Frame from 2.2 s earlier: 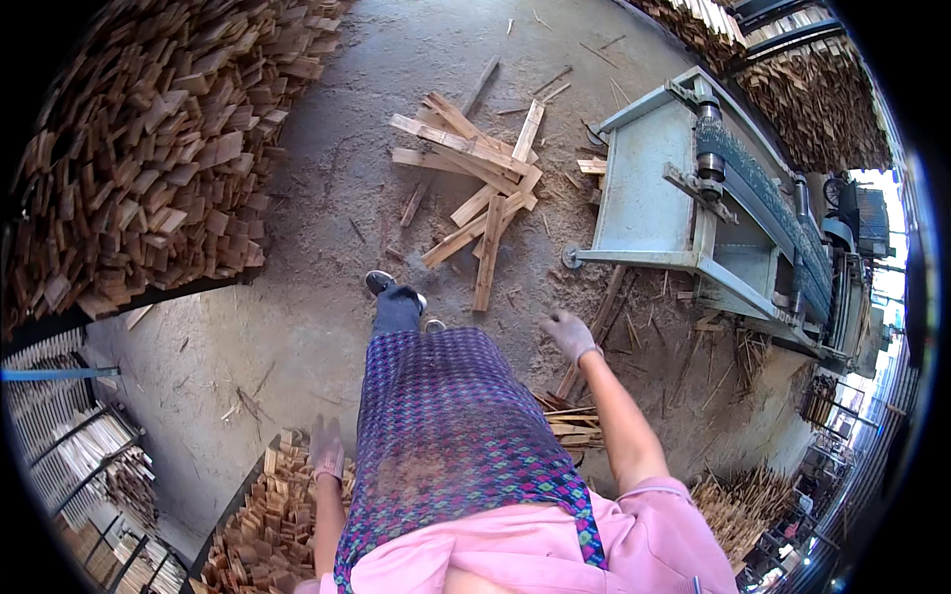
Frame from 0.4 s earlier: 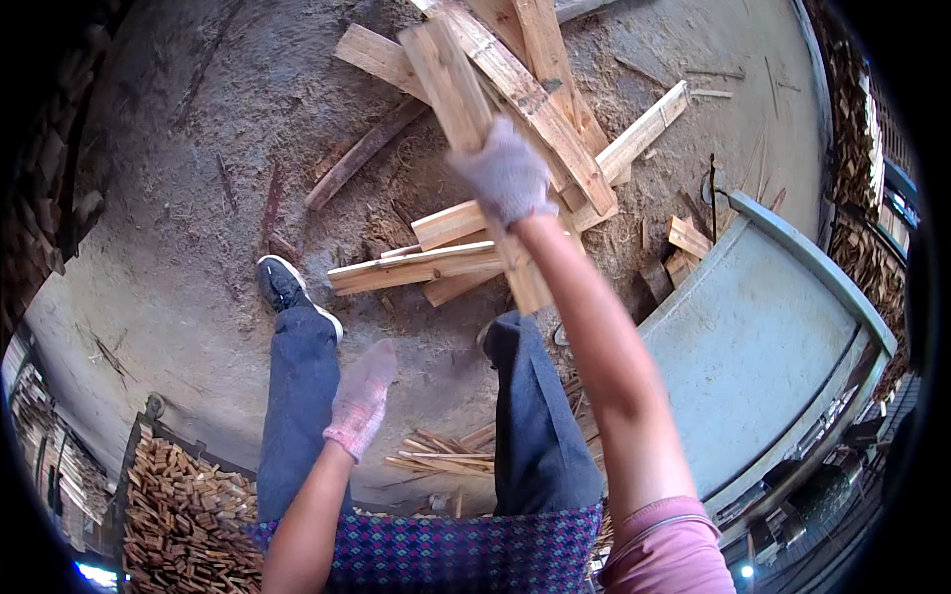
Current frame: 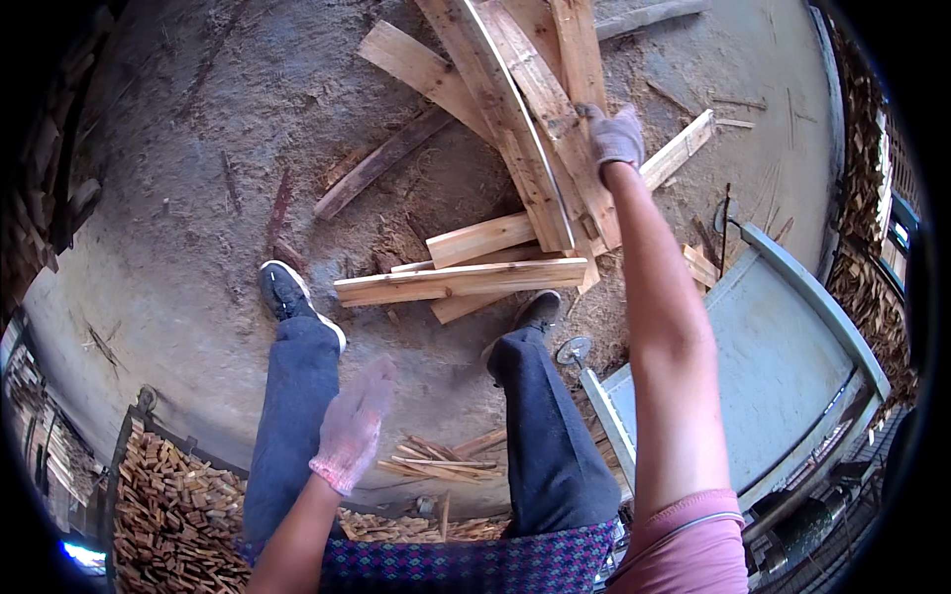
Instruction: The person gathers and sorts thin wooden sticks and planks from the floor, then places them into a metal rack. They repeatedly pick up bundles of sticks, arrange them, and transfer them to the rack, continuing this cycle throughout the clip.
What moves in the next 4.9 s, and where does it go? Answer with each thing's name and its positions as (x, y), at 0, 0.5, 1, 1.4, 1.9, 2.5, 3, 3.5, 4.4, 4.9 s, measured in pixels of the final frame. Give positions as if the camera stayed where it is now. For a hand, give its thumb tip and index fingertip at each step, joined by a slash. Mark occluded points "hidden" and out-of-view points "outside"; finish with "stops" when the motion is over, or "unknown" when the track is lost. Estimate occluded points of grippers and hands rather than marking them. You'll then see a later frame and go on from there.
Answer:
split reddish wooden plank: (581, 59) (674, 87) (626, 118) (476, 186) (425, 222) (491, 411) (443, 427) (495, 462) (520, 472) (483, 478)
left hand: (383, 385)/(383, 364) (399, 379)/(397, 361) (397, 364)/(396, 344) (454, 374)/(438, 349) (439, 368)/(440, 355) (246, 307)/(257, 301) (130, 309)/(126, 340) (375, 264)/(338, 292) (486, 344)/(447, 345) (482, 342)/(449, 342)
right hand: (584, 102)/(622, 108) (654, 104)/(649, 103) (638, 102)/(626, 92) (485, 217)/(466, 220) (449, 318)/(445, 327) (439, 428)/(437, 421) (372, 380)/(358, 378) (442, 389)/(429, 382) (443, 423)/(433, 411) (442, 434)/(436, 427)

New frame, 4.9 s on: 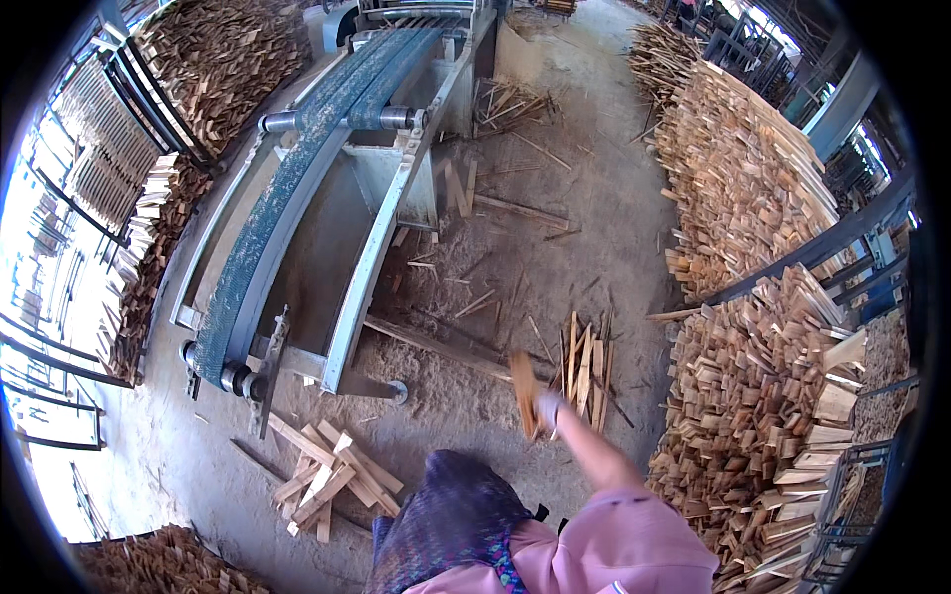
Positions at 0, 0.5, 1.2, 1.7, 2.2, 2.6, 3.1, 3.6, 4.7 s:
split reddish wooden plank: (525, 394) (464, 125) hidden hidden hidden hidden hidden hidden hidden
flat brownish wooden plank: (322, 496) (322, 496) (322, 496) (322, 496) (322, 496) (322, 496) (347, 499) hidden hidden
pale narrow wooden plank: (302, 441) (302, 441) (302, 441) (302, 441) (296, 413) (291, 450) (321, 467) (349, 490) (350, 491)
knotty yellowish wooden plank: (369, 480) (369, 480) (369, 480) (369, 480) (396, 473) (393, 505) (372, 486) (378, 513) hidden
bundle of wooden planks: (318, 478) (318, 478) (318, 478) (318, 478) (318, 478) (318, 478) (347, 485) (365, 507) (365, 511)
left hand: (390, 493)/(399, 502) (404, 567)/(415, 568) (505, 578)/(512, 572) (467, 515)/(476, 504) (413, 483)/(438, 460) (410, 503)/(428, 500) (351, 496)/(359, 488) (383, 515)/(391, 511) (375, 531)/(386, 547)
right hand: (537, 400)/(536, 404) (475, 361)/(480, 360) (480, 396)/(473, 381) (396, 444)/(388, 425) (310, 420)/(313, 391) (324, 437)/(315, 423) (311, 479)/(321, 456) (361, 484)/(342, 469) (343, 493)/(333, 467)

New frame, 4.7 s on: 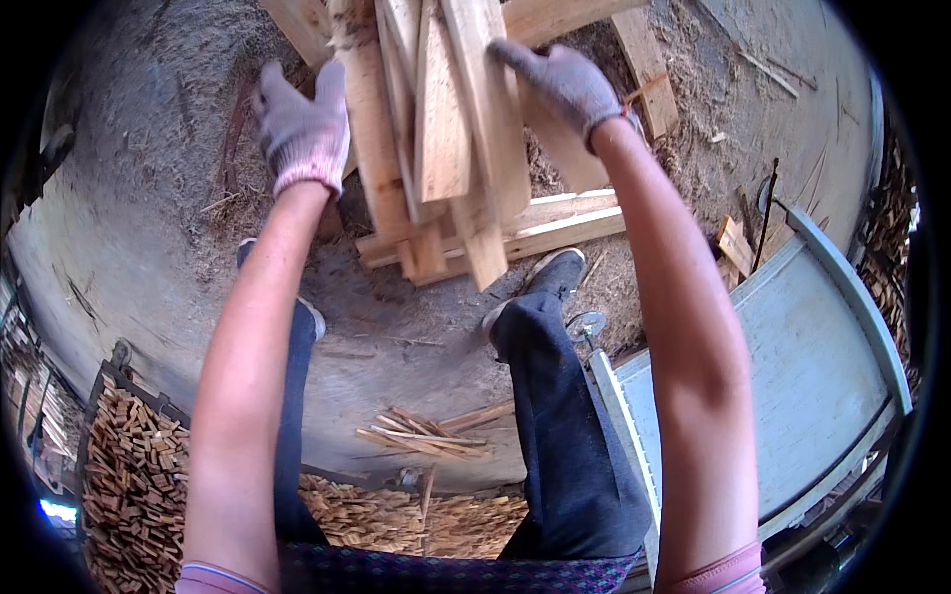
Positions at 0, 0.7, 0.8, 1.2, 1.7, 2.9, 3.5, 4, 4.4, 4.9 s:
pale narrow wooden plank: (487, 97) (435, 112) (435, 112) (435, 112) (435, 112) (435, 112) hidden hidden hidden hidden
bundle of wooden planks: (423, 119) (389, 128) (404, 133) (424, 129) (437, 136) (419, 117) (421, 117) (433, 126) (421, 157) (413, 308)
flat wooden plank with splinter: (646, 62) (646, 62) (646, 62) (614, 84) (429, 121) (434, 138) hidden hidden hidden hidden
pair of pale wooden planks: (528, 229) (528, 229) (528, 229) (528, 229) (528, 229) (604, 69) (540, 59) (490, 122) (468, 163) (489, 295)
left hand: (340, 72)/(283, 69) (335, 157)/(346, 161) (348, 161)/(344, 164) (401, 137)/(326, 140) (319, 133)/(327, 145) (396, 137)/(342, 129) (392, 132)/(392, 123) (363, 109)/(379, 117) (383, 138)/(409, 138) (406, 350)/(425, 316)
right hand: (488, 64)/(539, 70) (455, 95)/(506, 66) (557, 55)/(608, 37) (590, 61)/(622, 83) (390, 176)/(448, 171) outside outside (580, 27)/(566, 43) (502, 64)/(493, 83) (491, 212)/(471, 238)

